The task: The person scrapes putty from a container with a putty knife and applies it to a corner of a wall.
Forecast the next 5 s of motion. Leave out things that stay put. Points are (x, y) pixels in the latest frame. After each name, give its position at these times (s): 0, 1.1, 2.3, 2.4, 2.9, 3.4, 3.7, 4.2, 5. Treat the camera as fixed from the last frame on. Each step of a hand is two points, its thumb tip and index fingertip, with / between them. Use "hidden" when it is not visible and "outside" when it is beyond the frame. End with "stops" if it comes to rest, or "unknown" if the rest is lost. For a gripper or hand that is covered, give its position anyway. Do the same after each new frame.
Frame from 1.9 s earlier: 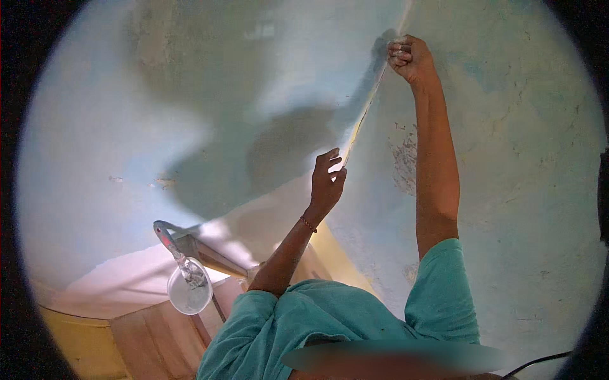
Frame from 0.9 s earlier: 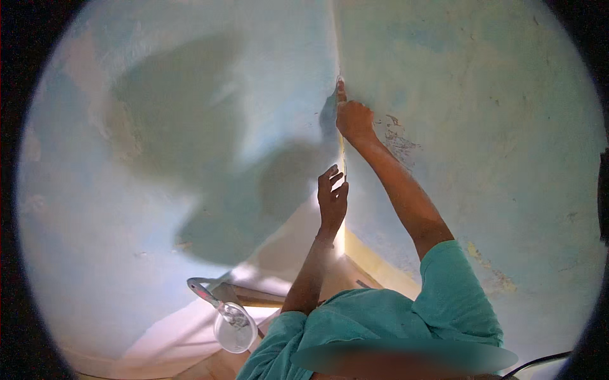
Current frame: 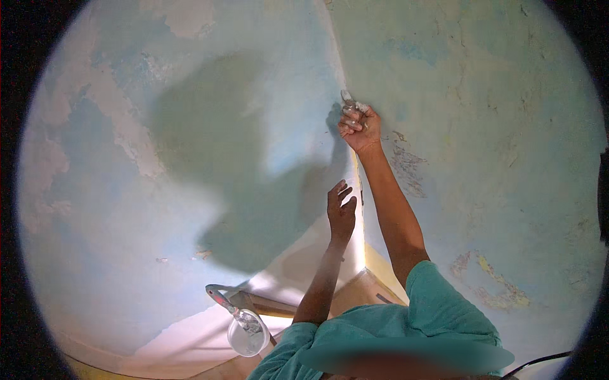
left hand: (353, 200)/(344, 183) (351, 201)/(342, 184) (349, 203)/(340, 186) (350, 204)/(341, 187) (360, 202)/(350, 185) (359, 201)/(348, 184) (356, 198)/(344, 181) (350, 195)/(337, 179) (260, 341)/(253, 336)
right hand: (359, 104)/(349, 97) (343, 123)/(347, 91) (345, 132)/(340, 103) (345, 129)/(340, 99) (355, 145)/(351, 120) (359, 141)/(360, 146) (357, 134)/(355, 139) (339, 151)/(335, 155) (237, 329)/(241, 332)

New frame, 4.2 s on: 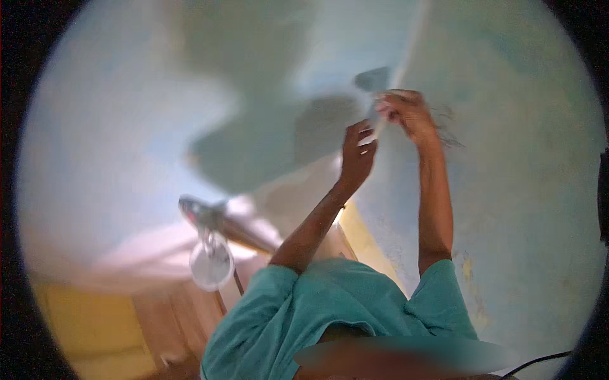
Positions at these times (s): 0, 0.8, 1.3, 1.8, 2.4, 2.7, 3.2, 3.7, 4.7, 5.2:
putty knife with grey and red handle: (199, 224) (199, 224) (197, 218) (201, 222) (204, 217) (204, 216) (204, 218) (206, 215) (210, 210) (210, 209)
white plastic putty container: (211, 264) (211, 264) (214, 256) (216, 254) (218, 252) (218, 253) (218, 254) (216, 255) (219, 249) (221, 247)
left hand: (376, 145)/(368, 123) (227, 273)/(220, 265) (199, 273)/(196, 268) (198, 267)/(195, 263) (203, 266)/(199, 261) (205, 269)/(200, 263) (206, 270)/(200, 264) (205, 273)/(198, 268) (229, 272)/(197, 264) (232, 272)/(201, 269)
right hand: (389, 96)/(380, 98) (204, 253)/(207, 257) (203, 257)/(214, 254) (212, 259)/(221, 259) (215, 258)/(222, 249) (217, 260)/(224, 249) (217, 259)/(223, 254) (221, 255)/(225, 249) (231, 249)/(225, 249) (229, 250)/(224, 252)

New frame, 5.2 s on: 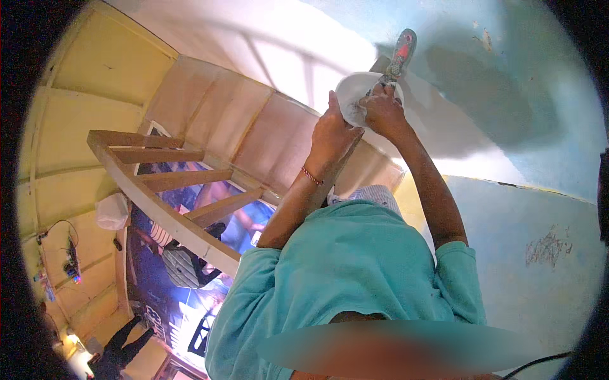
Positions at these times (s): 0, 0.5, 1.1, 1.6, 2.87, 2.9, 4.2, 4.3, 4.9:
right hand: (375, 110)/(363, 104) (370, 108)/(359, 103) (365, 114)/(355, 110) (360, 117)/(357, 111) (378, 111)/(366, 105) (377, 112)/(366, 105) (581, 201)/(594, 207) (582, 200)/(596, 207) (570, 199)/(587, 200)

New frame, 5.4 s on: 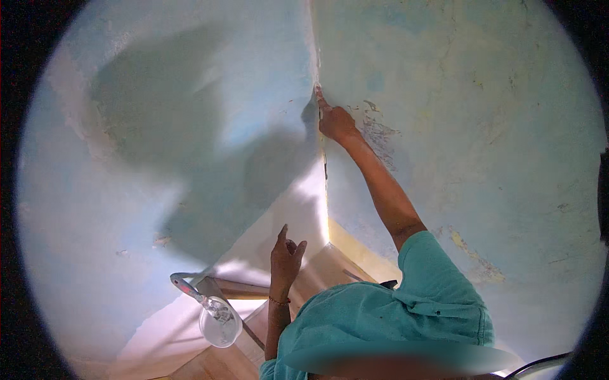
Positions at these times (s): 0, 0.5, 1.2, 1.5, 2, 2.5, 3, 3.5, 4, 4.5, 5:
left hand: (303, 245)/(285, 227) (299, 251)/(281, 235) (339, 194)/(322, 173) (337, 176)/(322, 157) (323, 167)/(311, 150) (317, 170)/(306, 152) (292, 187)/(280, 171) (292, 189)/(282, 175) (304, 172)/(295, 154) (308, 174)/(300, 157) (313, 175)/(303, 159)
right hand: (325, 122)/(319, 89) (321, 130)/(328, 108) (326, 73)/(323, 51) (321, 90)/(322, 68) (324, 113)/(319, 90) (321, 103)/(313, 96) (326, 109)/(322, 98) (307, 111)/(312, 92) (304, 102)/(315, 73) (308, 90)/(311, 57) (306, 96)/(314, 67)

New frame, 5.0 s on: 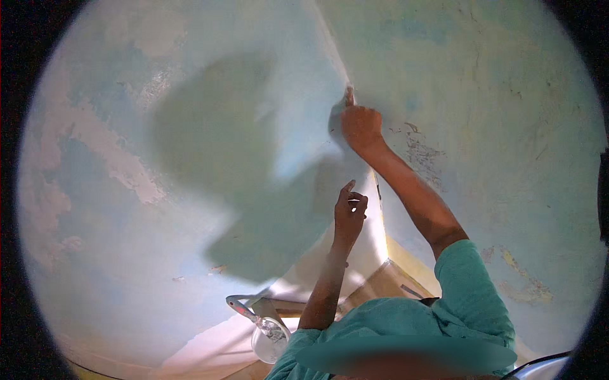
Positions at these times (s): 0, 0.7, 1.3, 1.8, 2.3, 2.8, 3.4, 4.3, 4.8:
right hand: (349, 118)/(352, 88) (370, 149)/(361, 124) (364, 114)/(356, 84) (369, 126)/(362, 103) (372, 144)/(366, 119) (369, 144)/(362, 117) (348, 120)/(347, 88) (353, 105)/(350, 76) (356, 134)/(359, 113)

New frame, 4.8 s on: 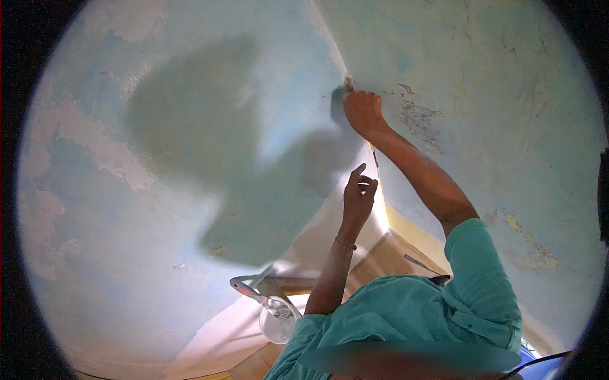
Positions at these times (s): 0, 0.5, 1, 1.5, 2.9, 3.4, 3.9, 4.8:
right hand: (347, 100)/(349, 79) (364, 115)/(357, 96) (364, 116)/(353, 89) (367, 128)/(357, 102) (357, 105)/(351, 80) (351, 77)/(347, 45) (348, 74)/(338, 46) (329, 37)/(320, 9)

